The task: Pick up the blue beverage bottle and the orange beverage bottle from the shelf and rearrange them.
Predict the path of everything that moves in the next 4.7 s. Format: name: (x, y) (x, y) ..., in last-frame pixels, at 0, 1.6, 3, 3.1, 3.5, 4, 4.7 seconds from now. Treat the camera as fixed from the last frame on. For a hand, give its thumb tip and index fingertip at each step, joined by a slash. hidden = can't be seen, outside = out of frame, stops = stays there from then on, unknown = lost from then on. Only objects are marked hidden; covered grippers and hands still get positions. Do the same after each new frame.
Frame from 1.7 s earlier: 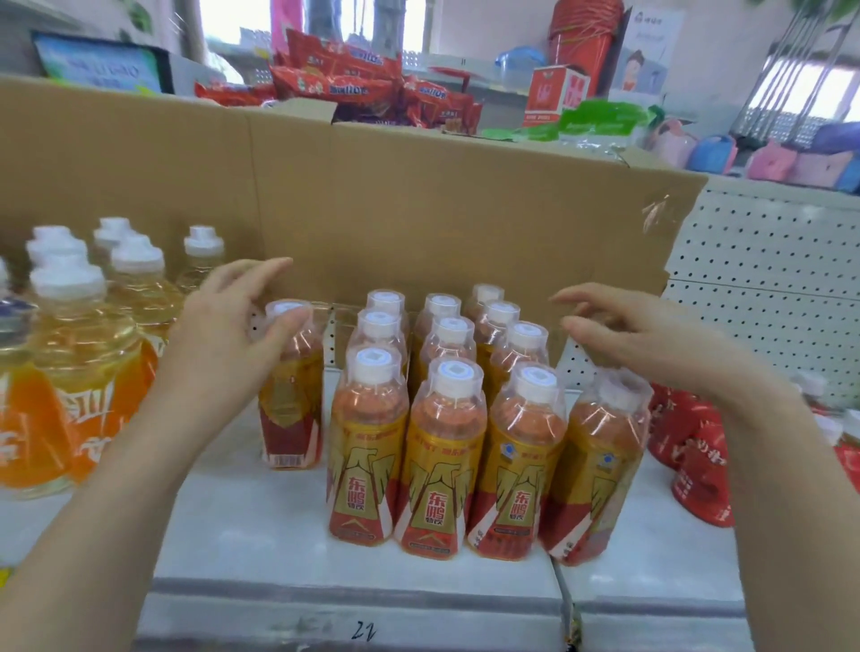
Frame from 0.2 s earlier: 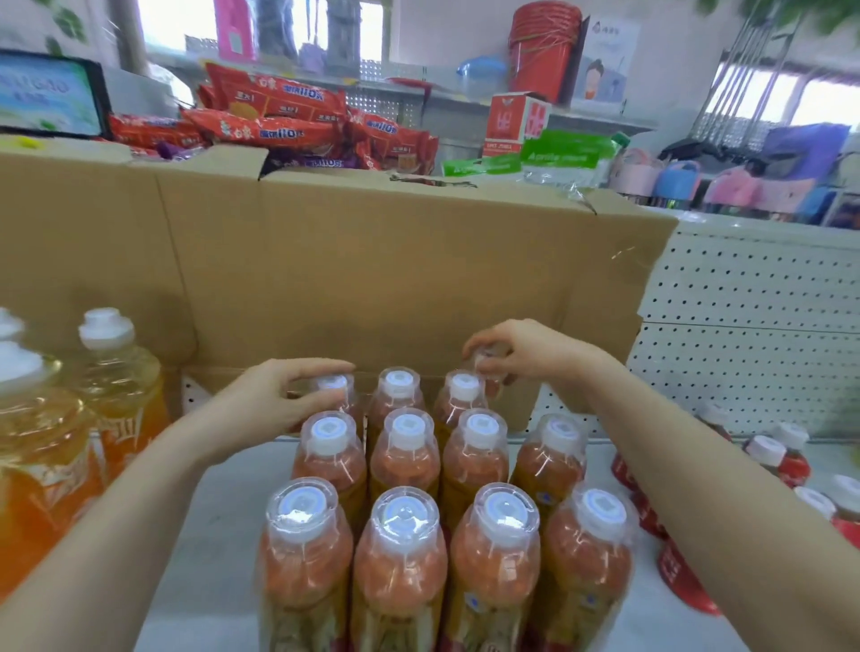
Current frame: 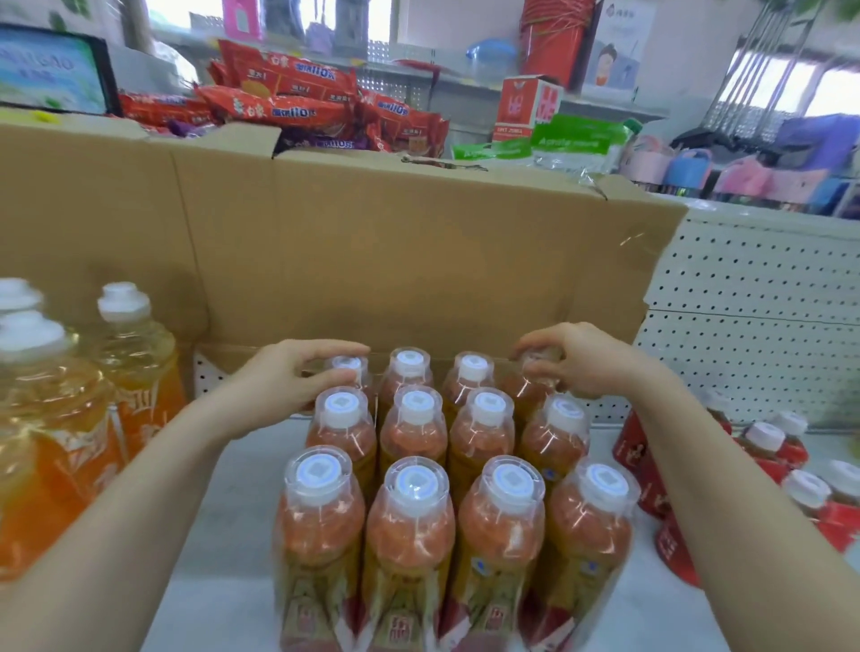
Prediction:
orange energy drink bottle: (533, 387) (538, 411) stops
small red juice bottle: hidden outside outside outside outside (858, 547) (858, 547)
small red juice bottle: hidden (677, 440) (677, 440) (677, 440) (677, 440) (683, 452) (681, 462)
small red juice bottle: hidden (755, 452) (755, 452) (755, 452) (755, 452) (756, 458) (773, 469)
small red juice bottle: hidden (797, 450) (797, 450) (797, 450) (797, 450) (797, 450) (806, 468)
left hand: (357, 370)/(374, 348) (562, 601)/(458, 531) (780, 527)/(781, 470) (780, 524)/(790, 469) (780, 525)/(782, 470) (717, 432)/(709, 415) (804, 476)/(771, 444)
right hand: (522, 366)/(510, 359) (729, 564)/(759, 493) outside/(847, 485) outside/(848, 483) outside (765, 445)/(747, 438) (817, 451)/(801, 448)

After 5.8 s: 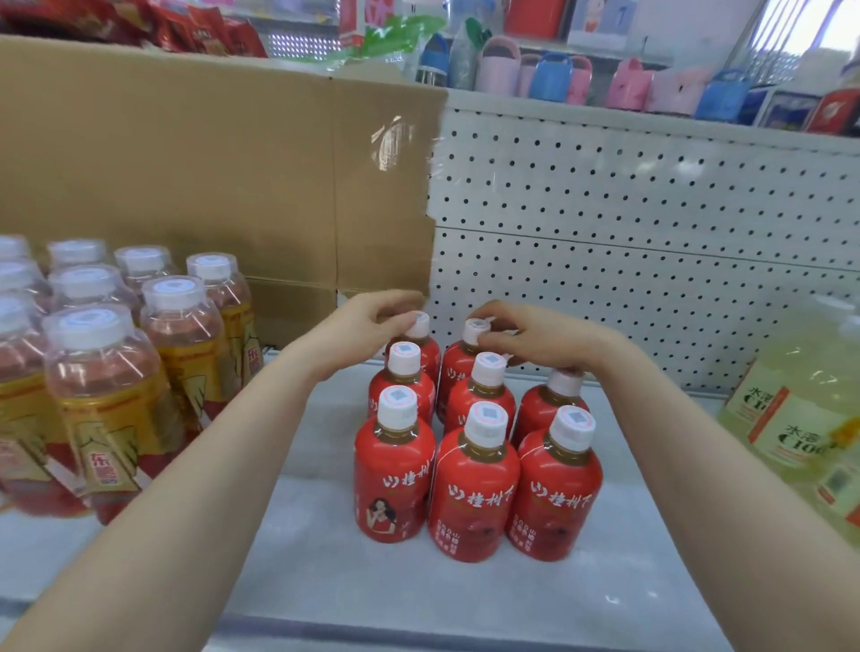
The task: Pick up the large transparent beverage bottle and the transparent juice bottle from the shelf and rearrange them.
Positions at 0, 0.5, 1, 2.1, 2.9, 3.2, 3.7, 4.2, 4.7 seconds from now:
left hand: (414, 317)/(422, 297) (590, 375)/(609, 337) outside outside outside outside outside outside outside
right hand: (481, 335)/(471, 319) (799, 411)/(785, 371) outside outside outside outside outside outside outside

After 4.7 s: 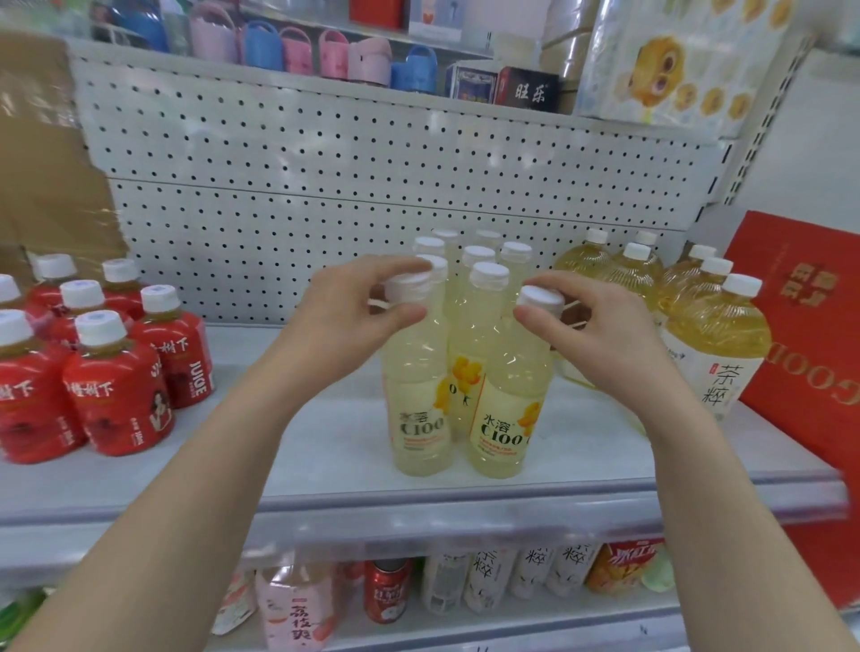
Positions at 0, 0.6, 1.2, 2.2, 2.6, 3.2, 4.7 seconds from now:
pale yellow C100 bottle: (512, 386) (484, 380) stops
pale yellow C100 bottle: (517, 266) (517, 266) (517, 266) (533, 316) (545, 374) stops
pale yellow C100 bottle: (486, 241) (486, 241) (486, 241) (486, 241) (486, 241) (487, 272) (524, 322)
pale yellow C100 bottle: (446, 242) (446, 242) (446, 242) (446, 242) (446, 242) (446, 242) (502, 272)
left hand: (421, 310)/(435, 264) (431, 315)/(448, 270) (432, 241)/(436, 225) (477, 267)/(483, 257) (481, 311)/(489, 281) (491, 306)/(491, 282) (501, 297)/(500, 279)
right hand: (520, 308)/(522, 287) (491, 310)/(481, 273) (464, 245)/(462, 242) (524, 268)/(533, 255) (527, 303)/(548, 302) (480, 239)/(472, 219) (511, 241)/(493, 237)

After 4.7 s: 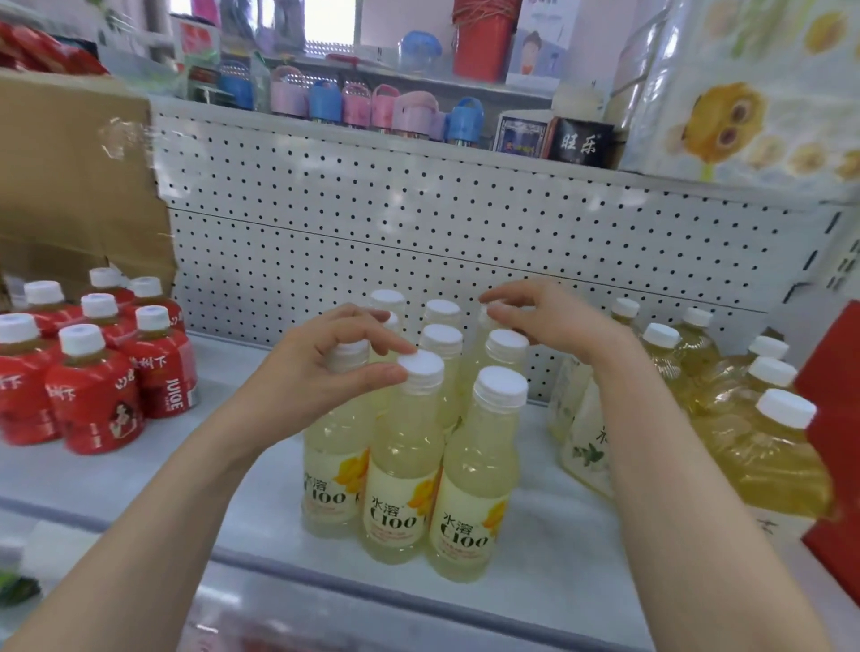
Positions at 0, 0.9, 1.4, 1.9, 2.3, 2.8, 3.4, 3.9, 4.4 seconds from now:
pale yellow C100 bottle: (484, 336) (500, 349) stops
large clear tea bottle: (621, 417) (642, 422) (645, 454) (732, 535) (713, 505) (703, 504) stops
large clear tea bottle: (759, 484) (797, 535) (843, 538) (828, 542) (816, 527) stops
large clear tea bottle: (746, 397) (746, 397) (746, 397) (746, 397) (746, 397) (746, 397) (690, 389) (683, 385) (686, 377)
large clear tea bottle: (739, 368) (739, 368) (739, 368) (739, 368) (739, 368) (739, 368) (751, 411) (753, 408) (768, 399)
large clear tea bottle: (585, 383) (585, 383) (585, 383) (585, 383) (585, 383) (585, 383) (585, 383) (585, 383) (606, 341)
left hand: (407, 374)/(414, 353) (667, 434)/(610, 349) (706, 475)/(624, 372) (791, 569)/(705, 425) (760, 529)/(695, 417) (735, 342)/(720, 329) (699, 369)/(703, 358) (699, 340)/(684, 346) (654, 302)/(637, 323)
right hand: (491, 305)/(478, 296) (777, 484)/outside (852, 488)/outside outside outside outside/(858, 326) (756, 364)/(747, 360) (759, 338)/(721, 357) (699, 328)/(688, 334)

